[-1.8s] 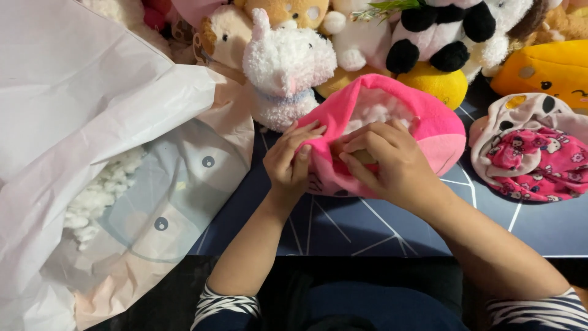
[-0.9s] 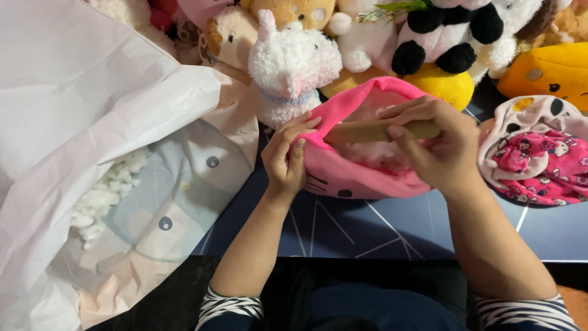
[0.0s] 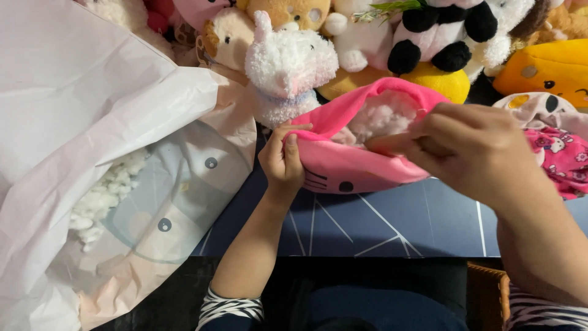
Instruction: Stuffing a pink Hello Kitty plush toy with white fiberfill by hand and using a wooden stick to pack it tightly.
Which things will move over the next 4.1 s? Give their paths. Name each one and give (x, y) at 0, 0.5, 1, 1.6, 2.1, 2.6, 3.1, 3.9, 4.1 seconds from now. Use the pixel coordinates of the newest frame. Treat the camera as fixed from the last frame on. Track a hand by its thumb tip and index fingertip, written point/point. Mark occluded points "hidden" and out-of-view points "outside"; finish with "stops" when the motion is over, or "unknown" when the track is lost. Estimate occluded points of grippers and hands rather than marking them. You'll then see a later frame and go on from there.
pink Hello Kitty plush: (367, 140) (360, 139) (357, 143) (368, 140) (356, 146) (360, 145) (367, 147) (366, 136) (369, 136)
brown wooden stick: (409, 144) (400, 127) (419, 124) (479, 111) (384, 111) (422, 118) (406, 118) (413, 138) (418, 132)
left hand: (295, 134)/(304, 133) (278, 133)/(289, 130) (275, 133)/(282, 135) (272, 135)/(290, 135) (262, 140)/(277, 140) (270, 136)/(284, 139) (290, 141)/(293, 140) (315, 144)/(313, 117) (305, 139)/(311, 120)
right hand: (405, 144)/(420, 139) (383, 135)/(388, 113) (400, 114)/(415, 106) (468, 99)/(493, 76) (374, 107)/(380, 100) (383, 116)/(392, 109) (395, 129)/(391, 113) (408, 150)/(417, 125) (422, 139)/(436, 119)

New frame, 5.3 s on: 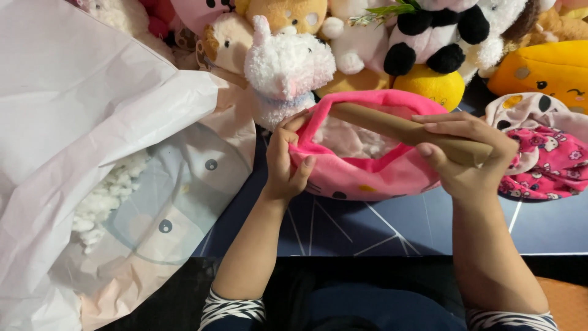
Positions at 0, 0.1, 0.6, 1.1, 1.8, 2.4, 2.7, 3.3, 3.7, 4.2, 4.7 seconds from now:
pink Hello Kitty plush: (369, 147) (367, 146) (382, 141) (378, 143) (377, 142) (365, 140) (362, 143) (360, 128) (363, 136) (383, 177) (375, 164)
brown wooden stick: (409, 132) (405, 133) (370, 162) (393, 162) (434, 148) (431, 146) (406, 127) (397, 147) (518, 114) (466, 147) (458, 149)
left hand: (316, 154)/(300, 149) (311, 149)/(299, 147) (311, 148)/(304, 156) (312, 149)/(301, 155) (309, 147)/(300, 154) (301, 155)/(300, 158) (302, 159)/(301, 159) (325, 158)/(291, 108) (294, 130)/(291, 134) (341, 123)/(336, 111) (413, 194)/(404, 152)
right hand: (416, 149)/(433, 128) (410, 150)/(424, 130) (353, 167)/(356, 156) (388, 174)/(390, 157) (445, 149)/(458, 134) (450, 142)/(446, 134) (408, 129)/(414, 118) (396, 156)/(399, 143) outside/(584, 125) (429, 141)/(447, 135) (434, 133)/(445, 136)

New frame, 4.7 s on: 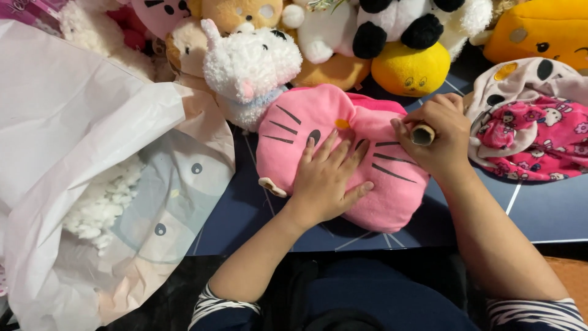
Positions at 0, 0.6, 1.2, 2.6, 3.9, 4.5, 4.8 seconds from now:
pink Hello Kitty plush: (345, 156) (343, 167) (362, 103) stops
brown wooden stick: (421, 134) (504, 104) (476, 114) hidden hidden hidden hidden
large clump of white fiberfill: (103, 200) (103, 200) (103, 200) (103, 200) hidden hidden (147, 180)
left hand: (375, 185)/(367, 142) (326, 196)/(323, 182) (287, 209)/(285, 202) (220, 215)/(219, 210) (95, 204)/(75, 205) (100, 183)/(89, 184) (109, 179)/(104, 178)
right hand: (395, 119)/(405, 122) (528, 82)/(535, 94) (484, 105)/(497, 110) (448, 161)/(444, 160) (124, 149)/(127, 141) (131, 140)/(134, 134) (149, 137)/(151, 132)

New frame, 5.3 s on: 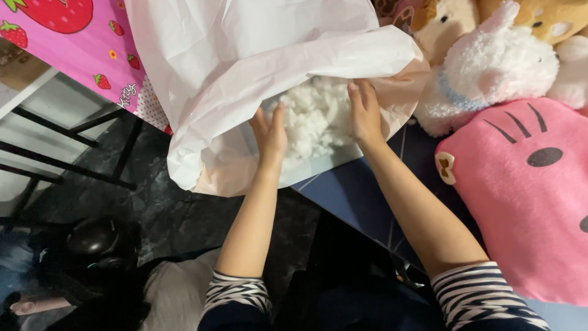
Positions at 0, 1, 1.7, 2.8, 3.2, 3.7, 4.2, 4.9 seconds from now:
pink Hello Kitty plush: (524, 193) (524, 193) (524, 193) (524, 229) (514, 225) (482, 235) (493, 245) (514, 249)
large clump of white fiberfill: (317, 118) (362, 151) outside outside outside outside outside outside
left hand: (283, 100)/(256, 93) (337, 136)/(338, 113) outside outside outside (561, 214)/(562, 203) (541, 193)/(530, 184) (557, 234)/(547, 222)
right hand: (352, 84)/(354, 76) (385, 135)/(394, 108) outside outside outside outside outside (554, 236)/(559, 230)

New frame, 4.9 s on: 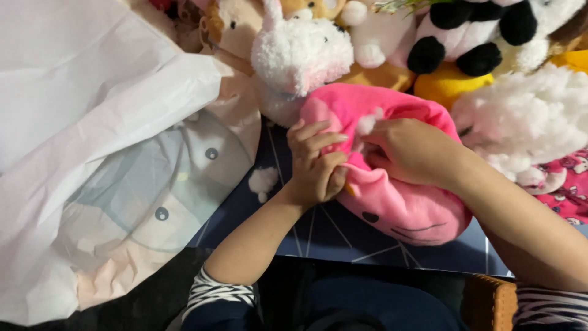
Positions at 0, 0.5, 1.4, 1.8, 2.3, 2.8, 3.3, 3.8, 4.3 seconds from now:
pink Hello Kitty plush: (386, 165) (379, 156) (372, 148) (373, 156) (365, 155) (351, 159) (371, 149) (357, 154) (365, 145)
large clump of white fiberfill: (524, 118) (524, 118) (524, 118) (524, 118) (524, 118) (524, 118) (524, 118) (527, 114) (525, 93)
small tuft of white fiberfill: (264, 181) (264, 181) (274, 139) hidden hidden hidden hidden hidden hidden
left hand: (348, 168)/(345, 157) (360, 169)/(358, 138) (286, 145)/(277, 112) (390, 135)/(372, 131) (382, 163)/(356, 156) (358, 164)/(333, 160) (313, 126)/(313, 91) (279, 140)/(288, 107) (285, 144)/(286, 114)
right hand: (375, 156)/(378, 147) (418, 132)/(403, 95) (413, 204)/(452, 151) (402, 209)/(443, 157) (402, 207)/(438, 156) (401, 208)/(431, 156) (485, 202)/(518, 179) (449, 165)/(456, 144) (540, 138)/(563, 104)

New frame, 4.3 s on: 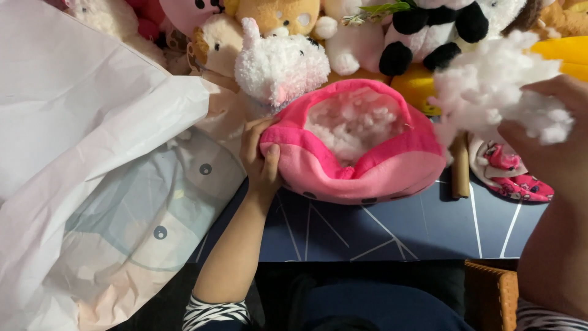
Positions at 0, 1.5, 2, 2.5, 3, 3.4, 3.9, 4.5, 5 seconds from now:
pink Hello Kitty plush: (353, 143) (358, 141) (352, 141) (354, 147) (352, 145) (365, 150) (362, 146) (353, 138) (352, 140)
brown wooden stick: (460, 167) (460, 167) (460, 167) (460, 167) (460, 167) (460, 167) (460, 167) (465, 183) (535, 185)
large clump of white fiberfill: (492, 87) (452, 90) (466, 112) stops
left hand: (279, 146)/(278, 120) (285, 146)/(283, 118) (288, 145)/(279, 114) (273, 143)/(290, 130) (271, 150)/(284, 125) (288, 164)/(302, 137) (287, 173)/(308, 143) (269, 148)/(274, 111) (292, 150)/(280, 122)
right hand: (508, 125)/(522, 93) (451, 104)/(458, 100) (381, 135)/(384, 93) (330, 136)/(326, 134) (341, 145)/(330, 131) (322, 144)/(323, 138) (315, 146)/(316, 139) (463, 187)/(492, 169) (544, 201)/(568, 187)

